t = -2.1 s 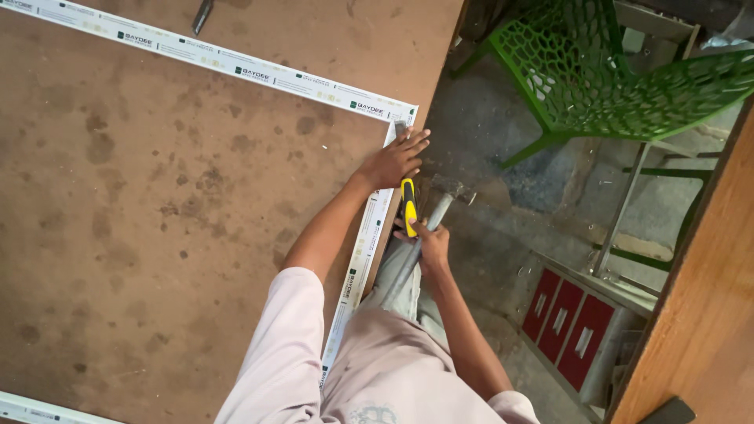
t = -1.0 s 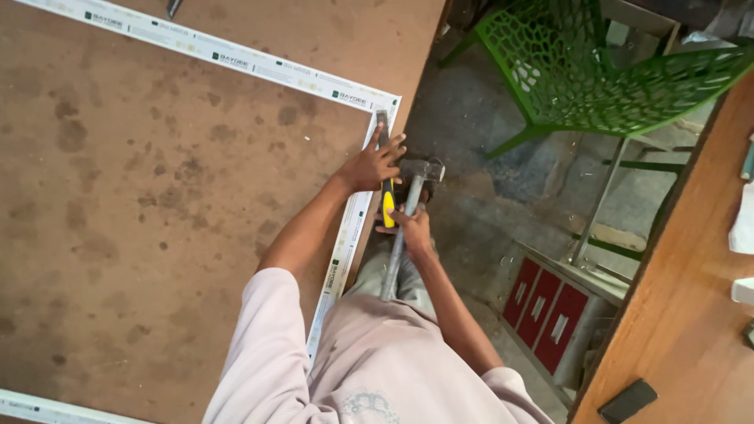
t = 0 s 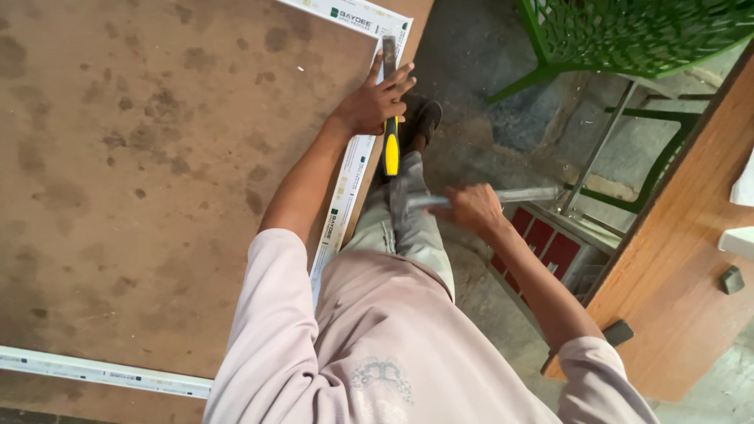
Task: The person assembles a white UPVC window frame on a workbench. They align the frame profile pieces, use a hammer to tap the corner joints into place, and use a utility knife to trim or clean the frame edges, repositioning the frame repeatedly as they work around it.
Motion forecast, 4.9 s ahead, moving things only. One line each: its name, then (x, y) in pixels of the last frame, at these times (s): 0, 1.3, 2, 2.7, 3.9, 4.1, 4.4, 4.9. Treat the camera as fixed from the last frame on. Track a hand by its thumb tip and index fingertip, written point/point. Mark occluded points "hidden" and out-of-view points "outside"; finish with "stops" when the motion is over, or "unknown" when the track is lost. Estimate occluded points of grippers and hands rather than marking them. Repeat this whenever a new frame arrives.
metal-handled hammer: (465, 198) (472, 210) (475, 204) (475, 218) (478, 191) (482, 191) (481, 186) (474, 204)
yellow and black chisel: (390, 115) (401, 103) (402, 108) (399, 99) stops
left hand: (408, 119)/(397, 111) (414, 107)/(406, 97) (414, 106)/(405, 98) (412, 101)/(404, 91) (412, 98)/(406, 89) stops
right hand: (425, 217)/(449, 204) (434, 222)/(454, 210) (436, 224)/(454, 200) (439, 228)/(455, 209) (440, 200)/(459, 186) (441, 201)/(463, 185) (440, 200)/(460, 182) (436, 218)/(456, 200)

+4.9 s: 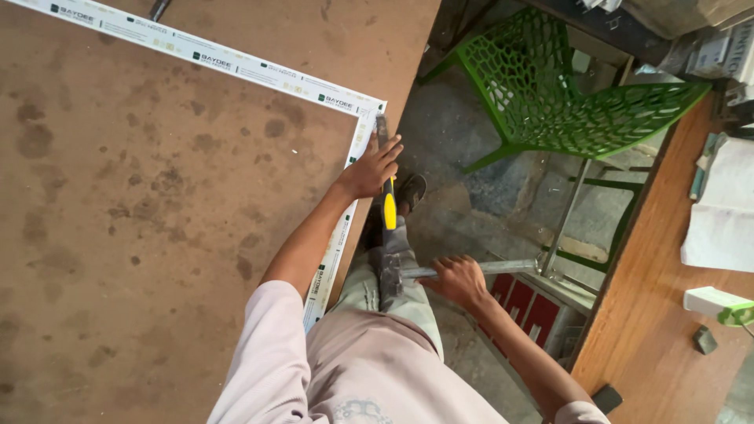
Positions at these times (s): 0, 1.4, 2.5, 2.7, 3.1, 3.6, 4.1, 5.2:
metal-handled hammer: (452, 270) (463, 275) (479, 244) (486, 228) (472, 249) (481, 268) (444, 102) outside
yellow and black chisel: (386, 177) (392, 166) (401, 160) (400, 158) (398, 158) (349, 254) (349, 163) (319, 47)
left hand: (397, 177)/(390, 169) (399, 166)/(394, 159) (411, 159)/(402, 148) (410, 158)/(403, 148) (410, 161)/(404, 148) (348, 253)/(350, 237) (361, 171)/(355, 159) (330, 122)/(308, 122)
right hand: (418, 283)/(435, 266) (427, 278)/(445, 264) (444, 254)/(458, 233) (449, 237)/(465, 218) (435, 264)/(451, 245) (441, 258)/(454, 252) (412, 107)/(420, 97) (351, 36)/(343, 14)

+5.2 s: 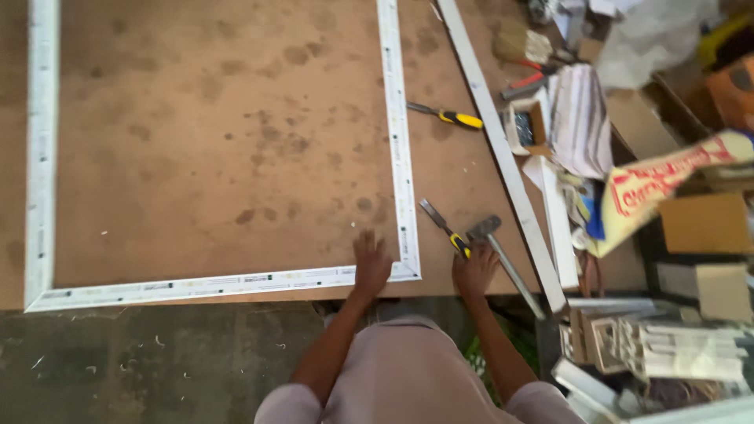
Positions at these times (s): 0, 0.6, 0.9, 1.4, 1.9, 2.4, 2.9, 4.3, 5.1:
white UPVC window frame: (222, 130) (222, 130) (222, 130) (222, 130) (227, 115) (219, 118) (213, 133) (197, 138) (202, 141)
yellow and black chisel: (448, 115) (432, 115) (412, 158) (163, 167) stops
left hand: (391, 254)/(385, 237) (317, 340)/(315, 345) outside (250, 366)/(256, 366) (353, 269)/(358, 274) (353, 256)/(341, 255) (332, 310)/(321, 308) (41, 304)/(3, 320) (98, 290)/(99, 306)
right hand: (458, 249)/(468, 240) (430, 117)/(429, 106) (397, 156)/(409, 160) (180, 183)/(200, 169) (373, 187)/(404, 160) (372, 133)/(362, 141) (345, 175)/(341, 185) (286, 282)/(288, 287) (342, 294)/(344, 266)

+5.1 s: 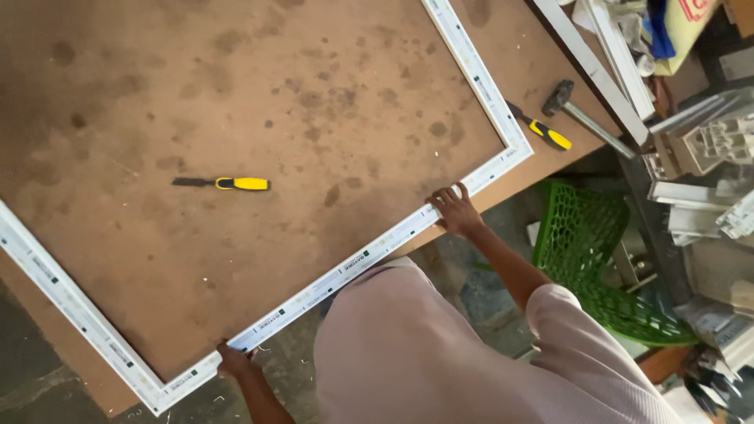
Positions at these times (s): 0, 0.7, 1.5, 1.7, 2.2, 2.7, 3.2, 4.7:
white UPVC window frame: (236, 141) (227, 131) (224, 127) (239, 137) (220, 137) (152, 269) stops
yellow and black chisel: (224, 183) (224, 183) (224, 183) (224, 183) (224, 183) (213, 187) (177, 290) (145, 313)
left hand: (216, 334)/(223, 347) (197, 324)/(215, 337) (194, 318)/(211, 328) (187, 326)/(202, 328) (202, 323)/(214, 328) (233, 315)/(240, 322) (120, 354)/(99, 371) (63, 275)/(50, 282)
right hand: (437, 224)/(427, 199) (424, 226)/(418, 202) (412, 228)/(405, 201) (411, 228)/(403, 203) (372, 229)/(366, 213) (237, 190)/(246, 182) (201, 276)/(196, 263) (164, 285)/(148, 288)

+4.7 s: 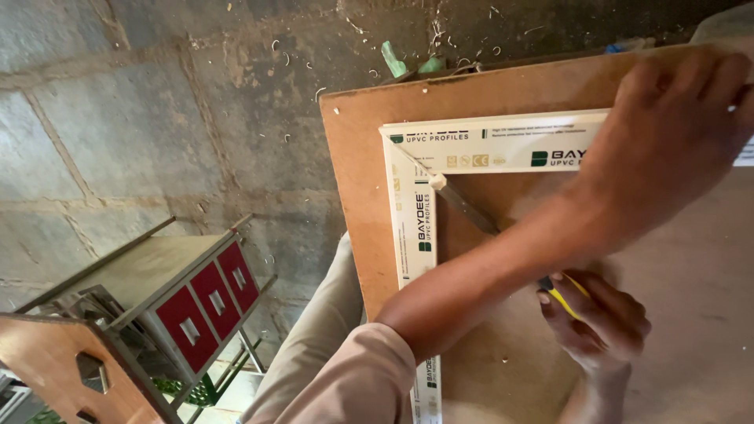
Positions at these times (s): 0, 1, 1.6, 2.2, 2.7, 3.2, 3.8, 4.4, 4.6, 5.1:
yellow and black chisel: (518, 259) (509, 245) (463, 208) (526, 263) (529, 267) (539, 270) (535, 278) (520, 265) (512, 263) (513, 270)
left hand: (716, 124)/(729, 87) (714, 144)/(738, 107) (713, 148)/(733, 106) (729, 164)/(732, 127) (717, 175)/(714, 142) (708, 204)/(713, 173) (724, 187)/(725, 153) (719, 190)/(719, 148) (734, 170)/(735, 130) (713, 178)/(720, 153)
right hand: (544, 287)/(558, 273) (554, 297)/(557, 292) (518, 274)/(524, 251) (557, 303)/(566, 290) (563, 311)/(571, 296) (576, 321)/(585, 313) (569, 331)/(582, 315) (565, 318)/(570, 314) (540, 313)/(553, 309) (542, 317)/(550, 304)

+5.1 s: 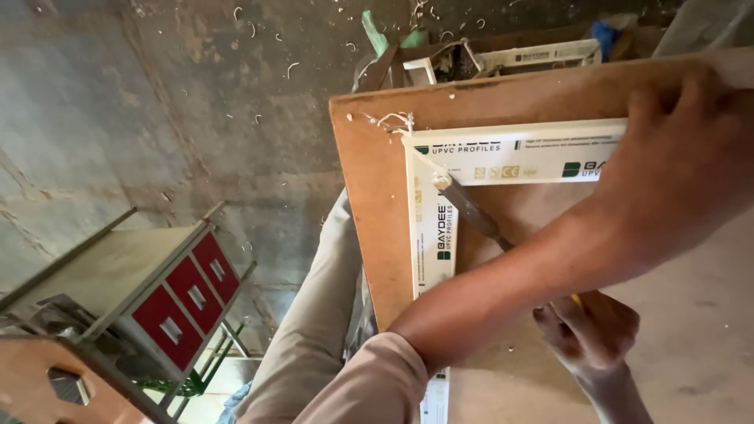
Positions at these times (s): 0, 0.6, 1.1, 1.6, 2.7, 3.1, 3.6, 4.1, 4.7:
yellow and black chisel: (521, 257) (504, 242) (487, 225) (503, 234) (491, 229) (488, 230) (487, 224) (513, 249) (547, 265)
left hand: (721, 164)/(729, 140) (723, 175)/(735, 149) (733, 152)/(742, 132) (721, 152)/(738, 129) (720, 160)/(736, 138) (710, 169)/(724, 155) (708, 167)/(730, 143) (711, 162)/(729, 135) (732, 143)/outside
right hand: (547, 300)/(556, 288) (542, 296)/(547, 292) (527, 274)/(533, 267) (538, 289)/(548, 284) (523, 284)/(532, 284) (520, 277)/(532, 282) (519, 281)/(532, 278) (536, 297)/(547, 279) (560, 289)/(569, 279)

